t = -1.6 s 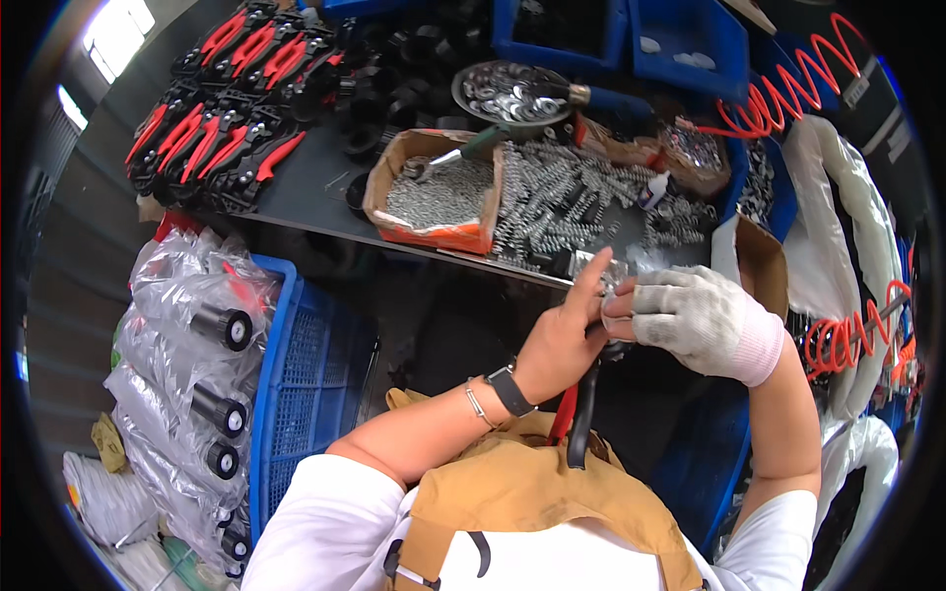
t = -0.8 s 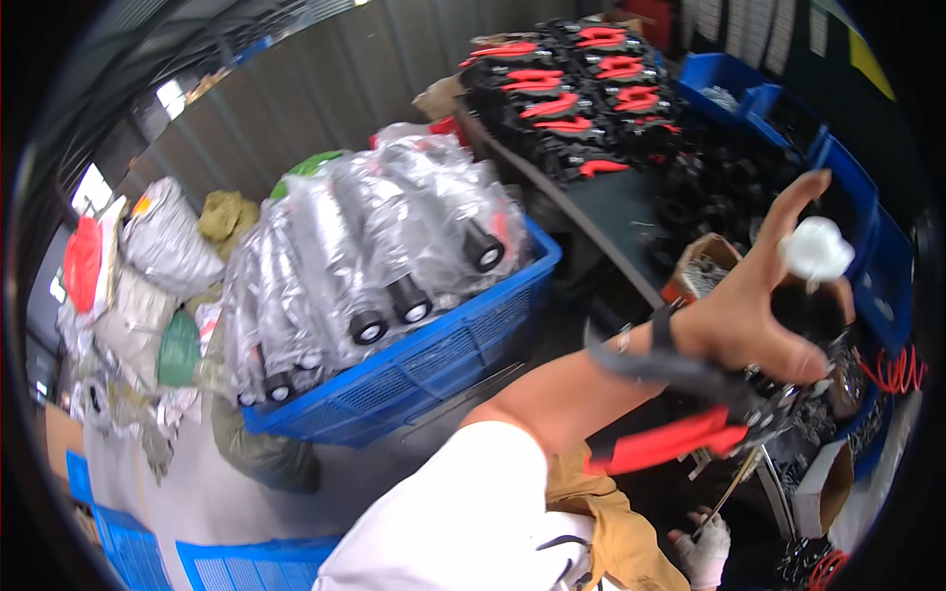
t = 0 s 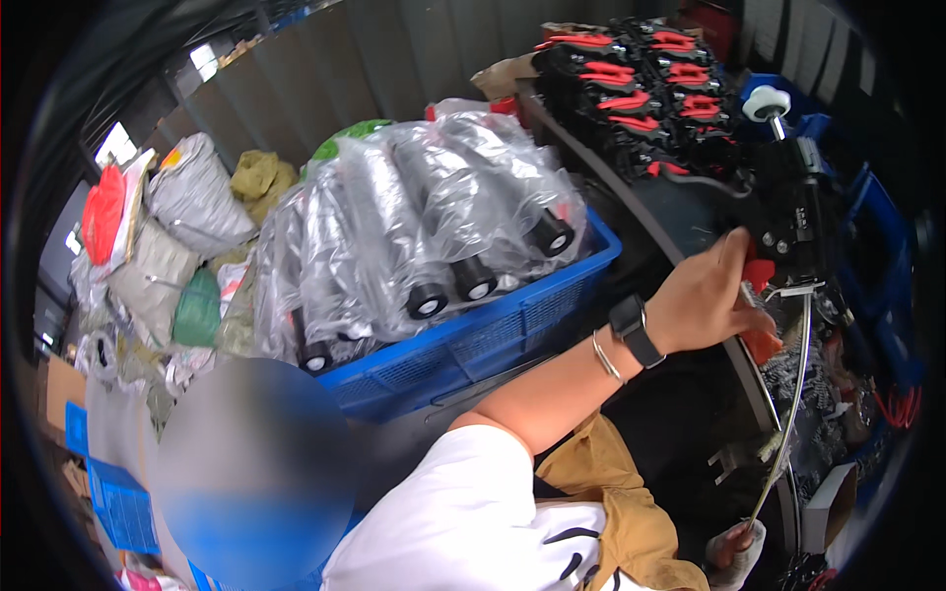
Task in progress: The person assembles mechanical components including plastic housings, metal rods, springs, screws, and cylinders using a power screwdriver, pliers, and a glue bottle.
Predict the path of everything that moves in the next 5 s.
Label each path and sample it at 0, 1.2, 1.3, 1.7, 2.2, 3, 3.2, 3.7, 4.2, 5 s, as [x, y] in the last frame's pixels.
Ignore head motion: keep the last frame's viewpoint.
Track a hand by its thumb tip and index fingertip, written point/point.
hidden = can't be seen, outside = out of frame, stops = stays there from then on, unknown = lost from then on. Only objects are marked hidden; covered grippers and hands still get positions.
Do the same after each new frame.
caulking gun frame with red handle and plunger rod: [792, 236] [794, 411] [821, 407] [820, 500] [790, 540] [801, 541] [810, 518] [791, 471] [791, 439] [791, 439]
black plastic housing half: hidden hidden hidden [821, 514] [774, 548] [781, 549] hidden hidden hidden hidden
black plastic housing half: hidden hidden hidden hidden hidden hidden [807, 535] [793, 491] [795, 455] [795, 452]
left hand: [771, 307]/[748, 240] [779, 455]/[775, 458] [796, 462]/[792, 467] [780, 534]/[754, 543] [770, 531]/[772, 542] [783, 546]/[790, 548] [792, 514]/[794, 527] [769, 503]/[789, 472] [807, 430]/[782, 449] [773, 289]/[769, 288]

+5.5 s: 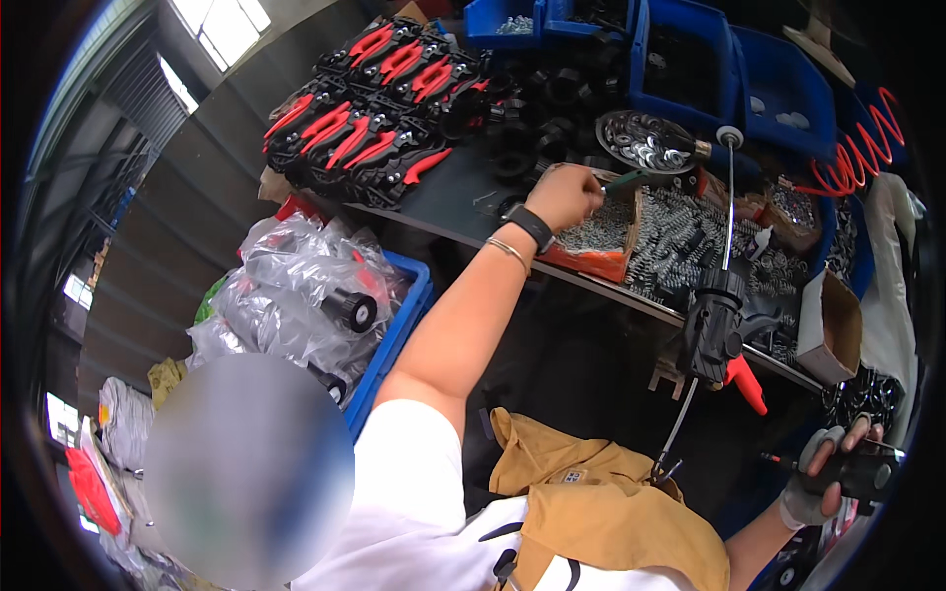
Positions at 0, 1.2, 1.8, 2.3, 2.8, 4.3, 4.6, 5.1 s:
black power screwdriver: [854, 471] [791, 471] [788, 489] [794, 491] [831, 378] [814, 435] [849, 312] [837, 315]
small silver screw: hidden [674, 399] [680, 401] [688, 406] [716, 327] hidden hidden hidden
left hand: [595, 203]/[595, 199] [671, 376]/[670, 374] [677, 377]/[676, 375] [684, 385]/[683, 375] [660, 369]/[655, 329] [697, 353]/[696, 311] [557, 251]/[557, 239] [607, 208]/[602, 208]
right hand: [828, 489]/[872, 417] [724, 510]/[854, 422] [724, 507]/[860, 451] [736, 510]/[875, 451] [811, 414]/[880, 307] [788, 485]/[884, 372] [829, 305]/[869, 243] [828, 307]/[864, 264]

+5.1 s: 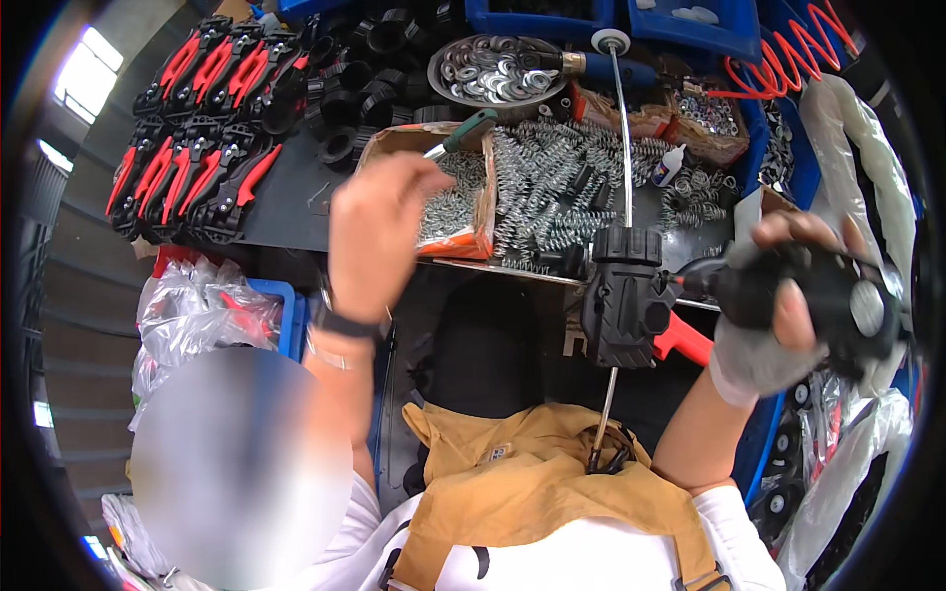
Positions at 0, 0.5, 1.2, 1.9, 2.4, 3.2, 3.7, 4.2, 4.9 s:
caulking gun frame with red handle and plunger rod: [628, 297] [628, 297] [628, 297] [628, 297] [628, 301] [672, 380] [771, 447] [765, 486] [712, 436]
black plastic housing half: [647, 315] [647, 315] [647, 315] [647, 315] [646, 316] [682, 415] hidden hidden hidden
black power screwdriver: [806, 295] [775, 522] [766, 566] [778, 489] [749, 439] hidden hidden hidden hidden
small silver screw: hidden [611, 409] [615, 431] [620, 425] hidden hidden hidden hidden hidden
left hand: [434, 178]/[429, 179] [594, 390]/[612, 408] [599, 419]/[607, 426] [544, 270]/[543, 287] [621, 287]/[594, 327] [682, 391]/[640, 239] [733, 459]/[788, 370] [750, 495]/[821, 469] [677, 437]/[757, 426]
right hand: [795, 295]/[840, 212] [727, 588]/[869, 444] unknown

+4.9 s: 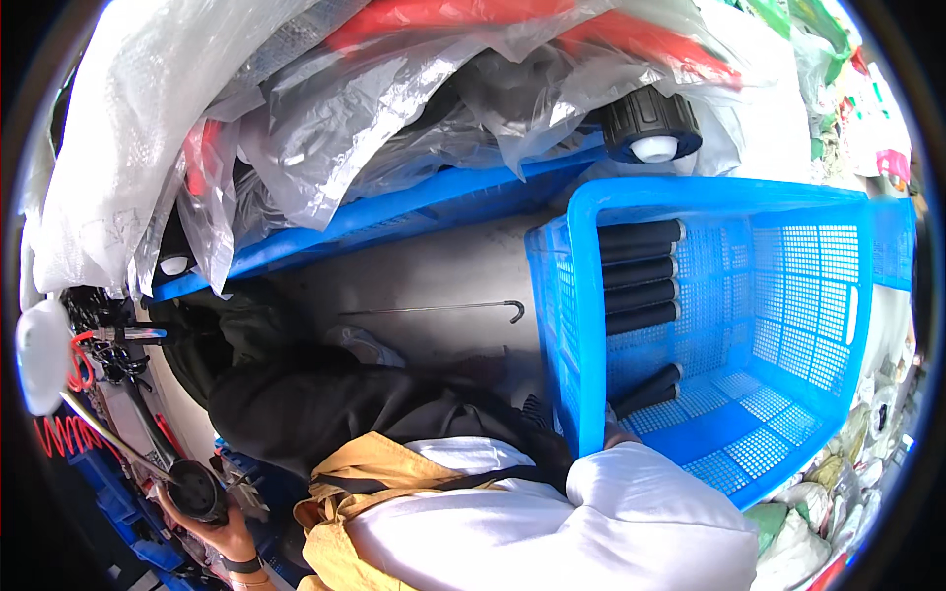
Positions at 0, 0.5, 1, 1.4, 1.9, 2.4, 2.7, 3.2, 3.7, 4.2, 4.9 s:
caulking gun frame with red handle and plunger rod: [197, 491] [245, 457] [253, 502] [140, 499] [190, 585] outside outside outside outside outside outside
black plastic housing half: hidden hidden hidden [139, 492] outside outside outside hidden hidden hidden hidden
long black cylinder barrel: hidden [657, 313] [370, 455] [268, 560] [213, 535] [214, 538] [246, 548] [248, 539] [244, 517] [243, 557] [229, 568]
black ribbed end cap: hidden hidden hidden hidden hidden hidden hidden [243, 371] [219, 425] [239, 477] [210, 505]
left hand: [221, 503]/[162, 483] [263, 469]/[233, 436] [303, 495]/[274, 422] [180, 530]/[136, 522] [200, 578]/[188, 552] outside/[196, 588] outside outside outside outside outside
right hand: [578, 402]/[581, 383] [611, 327]/[655, 284] [323, 441]/[283, 437] [242, 542]/[184, 463] [254, 496]/[200, 485] [234, 405]/[241, 401] [247, 301]/[244, 293] [232, 363]/[240, 361] [239, 455]/[204, 391] [267, 476]/[236, 501] [247, 519]/[213, 523]

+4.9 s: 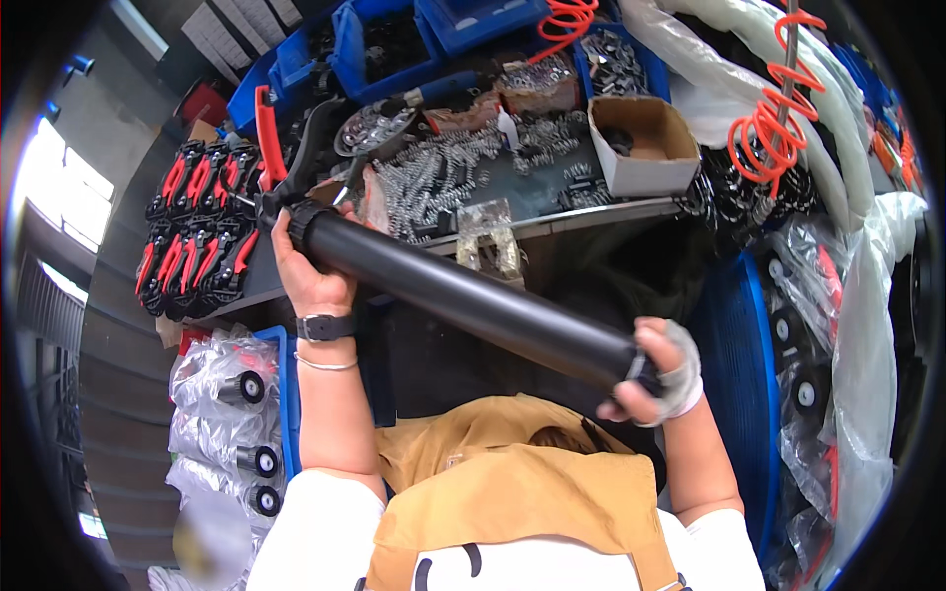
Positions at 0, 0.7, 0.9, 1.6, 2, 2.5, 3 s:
caulking gun frame with red handle and plunger rod: [290, 211] [414, 186] [508, 294] [491, 291] [364, 31] [900, 282] [907, 373]
black plastic housing half: hidden [419, 197] [518, 310] [499, 304] [372, 21] [907, 286] hidden
long black cylinder barrel: [473, 303] [277, 340] [242, 346] [352, 243] [443, 176] [746, 326] [771, 359]
black ribbed end cap: [643, 375] [237, 379] [184, 368] [218, 371] [481, 297] [633, 331] [669, 326]
left hand: [277, 213]/[316, 200] [390, 250]/[379, 167] [461, 341]/[476, 256] [470, 335]/[464, 257] [414, 41]/[410, 42] [690, 100]/[692, 101] [700, 96]/[700, 94]
right hand: [604, 405]/[622, 373] [591, 303]/[557, 215] [562, 369]/[495, 304] [567, 199]/[544, 224] [516, 293]/[549, 190] [652, 338]/[693, 302] [682, 351]/[769, 320]

